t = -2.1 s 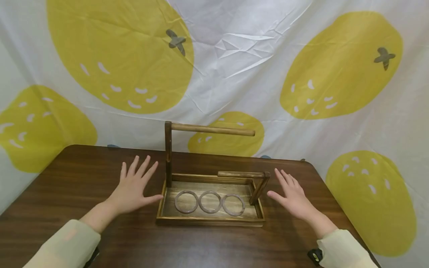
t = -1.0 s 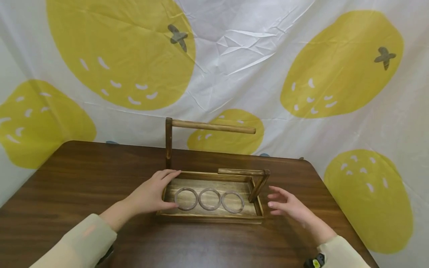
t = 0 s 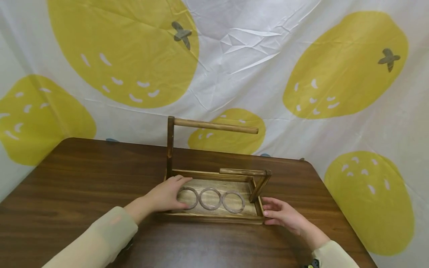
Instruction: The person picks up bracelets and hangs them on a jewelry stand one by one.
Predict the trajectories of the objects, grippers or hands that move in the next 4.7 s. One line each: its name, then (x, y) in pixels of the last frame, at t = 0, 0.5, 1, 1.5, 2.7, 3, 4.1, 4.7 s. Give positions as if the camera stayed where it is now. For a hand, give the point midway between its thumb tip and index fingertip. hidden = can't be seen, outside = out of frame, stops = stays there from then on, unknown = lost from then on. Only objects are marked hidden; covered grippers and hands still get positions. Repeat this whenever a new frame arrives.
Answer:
translucent pale pink bangle: (187, 198) (187, 198) (187, 198) (188, 197) (191, 187) (192, 185) (195, 178) (197, 176)
left hand: (195, 189) (196, 190) (197, 192) (197, 194) (198, 185) (198, 183) (202, 176) (204, 174)

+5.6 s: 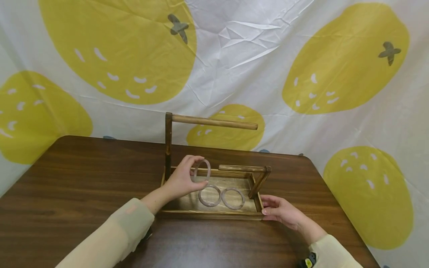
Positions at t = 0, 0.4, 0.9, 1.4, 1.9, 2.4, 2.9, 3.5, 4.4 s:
translucent pale pink bangle: (202, 171) (207, 170) (212, 169) (214, 169) (216, 170) (220, 169) (223, 169) (225, 168) (229, 170)
left hand: (209, 169) (213, 168) (218, 166) (220, 166) (222, 166) (225, 166) (227, 166) (229, 165) (233, 167)

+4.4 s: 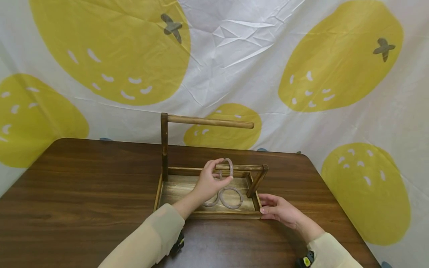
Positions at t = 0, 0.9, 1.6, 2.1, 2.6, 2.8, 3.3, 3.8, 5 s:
translucent pale pink bangle: (227, 170) (232, 171) (241, 172) stops
left hand: (230, 166) (236, 167) (243, 167) (246, 167) (243, 165) (238, 165) (228, 166) (222, 172) (218, 192)

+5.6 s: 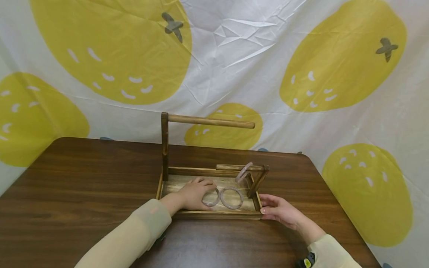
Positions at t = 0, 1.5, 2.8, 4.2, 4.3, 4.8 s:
translucent pale pink bangle: (209, 196) (207, 188) (204, 180) (203, 171) (203, 170) (205, 168)
left hand: (218, 194) (215, 186) (211, 175) (210, 168) (210, 168) (211, 165)

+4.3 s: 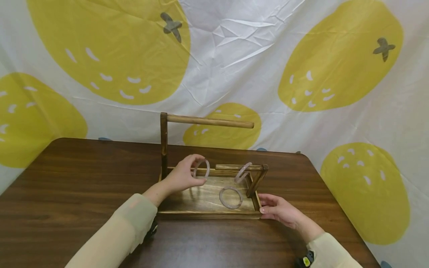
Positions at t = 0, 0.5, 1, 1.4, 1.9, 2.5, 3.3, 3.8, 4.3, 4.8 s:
translucent pale pink bangle: (202, 170) (204, 168) (205, 166) (208, 166) (211, 165) (217, 165) (224, 165) (226, 165) (228, 166) (231, 166)
left hand: (209, 168) (211, 165) (211, 162) (214, 162) (217, 162) (222, 162) (227, 162) (229, 162) (231, 162) (233, 164)

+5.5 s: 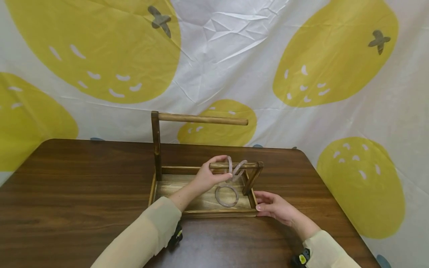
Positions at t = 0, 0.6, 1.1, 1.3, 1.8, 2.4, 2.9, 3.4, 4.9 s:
left hand: (231, 163) (232, 164) (227, 161) (224, 161) (218, 162) (215, 168) (215, 180) (219, 184) (233, 189)

